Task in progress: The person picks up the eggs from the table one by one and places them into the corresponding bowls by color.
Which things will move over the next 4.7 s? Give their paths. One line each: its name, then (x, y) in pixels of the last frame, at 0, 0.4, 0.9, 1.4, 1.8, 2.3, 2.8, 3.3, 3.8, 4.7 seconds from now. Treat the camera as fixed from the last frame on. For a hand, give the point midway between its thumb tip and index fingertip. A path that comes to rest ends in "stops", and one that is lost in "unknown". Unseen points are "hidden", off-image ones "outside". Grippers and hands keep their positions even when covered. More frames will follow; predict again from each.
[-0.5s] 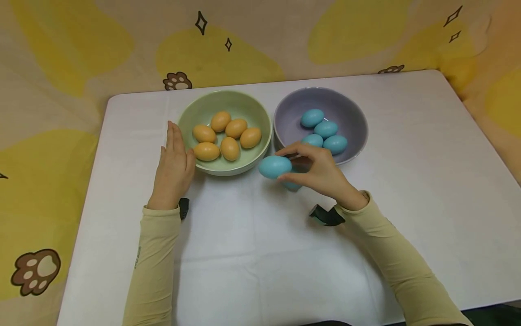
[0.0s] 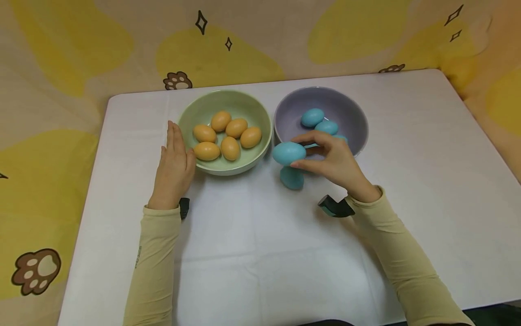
blue egg: (289, 153) (301, 142) (304, 144) (304, 147) (295, 136) stops
right hand: (290, 154) (302, 143) (304, 145) (304, 147) (307, 145) (308, 143) (309, 143) (312, 155) (309, 186) (298, 184)

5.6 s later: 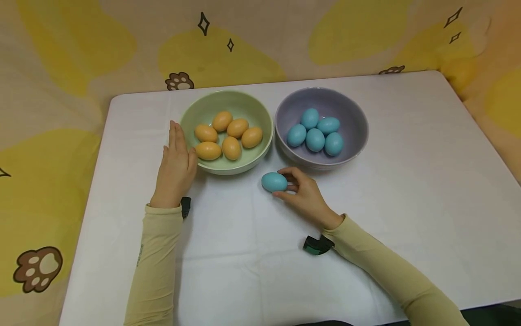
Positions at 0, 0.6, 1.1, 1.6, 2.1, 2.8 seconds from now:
blue egg: (274, 182) (266, 183) (268, 180) (281, 168) (305, 156) hidden
right hand: (273, 184) (261, 184) (265, 182) (278, 171) (302, 157) unknown

